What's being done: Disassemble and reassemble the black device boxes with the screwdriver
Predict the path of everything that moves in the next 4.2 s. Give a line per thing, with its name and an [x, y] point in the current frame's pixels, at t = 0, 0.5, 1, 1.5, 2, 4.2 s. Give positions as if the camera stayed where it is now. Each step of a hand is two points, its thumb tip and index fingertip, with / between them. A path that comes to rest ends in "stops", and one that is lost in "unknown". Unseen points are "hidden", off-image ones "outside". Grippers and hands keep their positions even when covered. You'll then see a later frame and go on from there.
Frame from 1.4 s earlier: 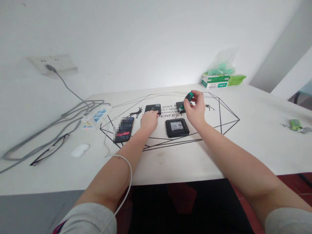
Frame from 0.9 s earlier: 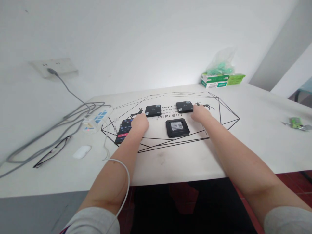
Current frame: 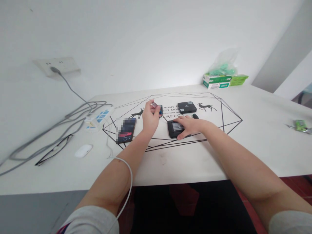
small red and blue screwdriver: [158, 112] [157, 111] [162, 111] [156, 116] [161, 119] [150, 122]
black device box shell: [178, 133] [178, 132] [178, 133] [178, 132] [177, 133] [170, 128]
left hand: [159, 107]/[155, 100] [158, 106]/[154, 100] [164, 112]/[160, 100] [158, 115]/[150, 108] [165, 119]/[159, 112] [170, 134]/[170, 122]
right hand: [177, 140]/[173, 121] [177, 140]/[172, 122] [177, 141]/[172, 121] [178, 140]/[173, 121] [180, 141]/[171, 121] [178, 125]/[171, 118]

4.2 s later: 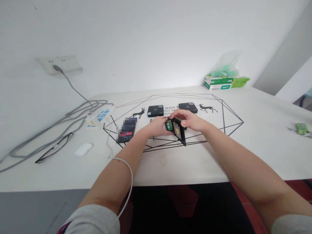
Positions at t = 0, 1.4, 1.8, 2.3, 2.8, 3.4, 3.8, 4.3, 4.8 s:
black device cover with metal plate: [179, 131] [180, 144] stops
black device box shell: [171, 129] [175, 132] [175, 130] [178, 130] [177, 130] [177, 128] [177, 127] stops
green circuit board: [169, 125] [170, 128] [173, 127] [177, 125] [174, 126] [177, 125] [179, 119] [180, 117] [192, 114]
left hand: [171, 134]/[171, 123] [173, 134]/[172, 125] [173, 132]/[170, 126] [174, 132]/[172, 121] [174, 134]/[172, 120] [174, 133]/[171, 120] [171, 123]/[174, 121] [168, 120]/[174, 117] [174, 126]/[173, 120]
right hand: [180, 125]/[172, 119] [171, 127]/[170, 126] [169, 125]/[169, 126] [174, 117]/[173, 119] [171, 126]/[170, 128] [171, 124]/[171, 125] [185, 114]/[187, 112] [199, 117]/[201, 113] [193, 110]/[196, 106]

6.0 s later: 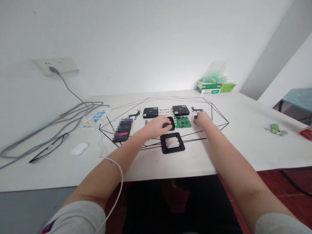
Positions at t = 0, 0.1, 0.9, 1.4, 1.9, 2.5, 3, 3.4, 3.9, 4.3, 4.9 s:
green and black screwdriver: [196, 118] [196, 115] [149, 108] [152, 115] [152, 115] [153, 115] [153, 114] [153, 112] [154, 111] [157, 111] [172, 114]
left hand: [170, 127]/[170, 126] [171, 135]/[172, 130] [167, 152]/[166, 137] stops
right hand: [195, 121]/[197, 116] [195, 117]/[197, 111] [163, 113]/[159, 104] [166, 119]/[164, 109] [165, 121]/[161, 111] [165, 120]/[163, 110] [161, 119]/[162, 113] [166, 115]/[161, 109] [167, 114]/[161, 114] [163, 117]/[164, 113] [169, 110]/[165, 111]

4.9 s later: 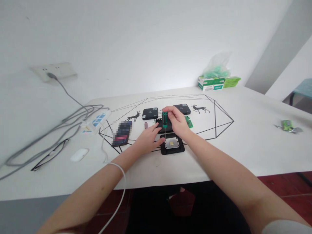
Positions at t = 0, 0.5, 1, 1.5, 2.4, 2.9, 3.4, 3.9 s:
green and black screwdriver: [165, 122] [166, 123] [165, 123] [168, 122] [167, 123] [164, 123] [164, 122] [170, 113]
left hand: [164, 138]/[162, 129] [165, 140]/[163, 127] [165, 143]/[165, 130] [165, 142]/[168, 135] [164, 142]/[168, 136] [165, 142]/[168, 138] [167, 139]/[167, 141] [158, 128]/[159, 129]
right hand: [168, 111]/[164, 112] [165, 117]/[165, 112] [169, 115]/[163, 114] [164, 117]/[167, 113] [166, 118]/[164, 113] [162, 119]/[163, 113] [169, 117]/[159, 114] [169, 112]/[168, 104]

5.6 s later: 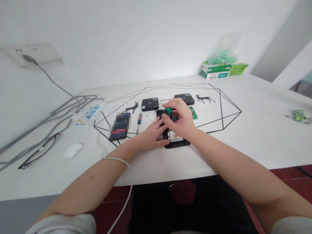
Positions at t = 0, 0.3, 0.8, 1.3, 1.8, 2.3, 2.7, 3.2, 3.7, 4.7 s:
left hand: [169, 143]/[172, 124] [170, 143]/[174, 128] [169, 142]/[173, 129] [169, 142]/[171, 127] [169, 142]/[174, 126] [168, 142]/[171, 127] [168, 142]/[173, 127] [169, 142]/[172, 128] [169, 142]/[172, 128] [169, 139]/[168, 141]
right hand: [165, 114]/[162, 108] [162, 117]/[161, 112] [158, 119]/[156, 113] [166, 108]/[163, 110] [163, 116]/[168, 108] [171, 109]/[165, 110] [161, 116]/[169, 109] [168, 109]/[161, 114] [163, 115]/[165, 107] [161, 116]/[167, 105]

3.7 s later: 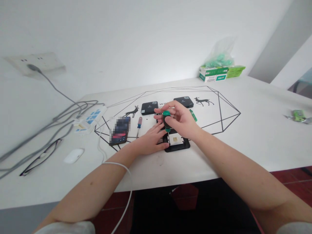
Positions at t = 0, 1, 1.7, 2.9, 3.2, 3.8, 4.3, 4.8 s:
green and black screwdriver: [167, 123] [166, 121] [179, 113] [177, 114] [177, 113] [177, 115] [171, 121] [173, 122]
tiny black screw: hidden [169, 142] hidden [148, 122] stops
left hand: [169, 146]/[172, 131] [169, 143]/[169, 144] [164, 135]/[166, 126] [166, 142]/[169, 137] [168, 148]/[170, 136] [171, 148]/[167, 138] [167, 146]/[165, 138] [168, 146]/[165, 137]
right hand: [163, 119]/[164, 111] [161, 120]/[166, 109] [172, 104]/[176, 100] [170, 109]/[172, 107] [171, 108]/[172, 107] [169, 110]/[172, 107] [162, 116]/[166, 111] [168, 108]/[167, 113]

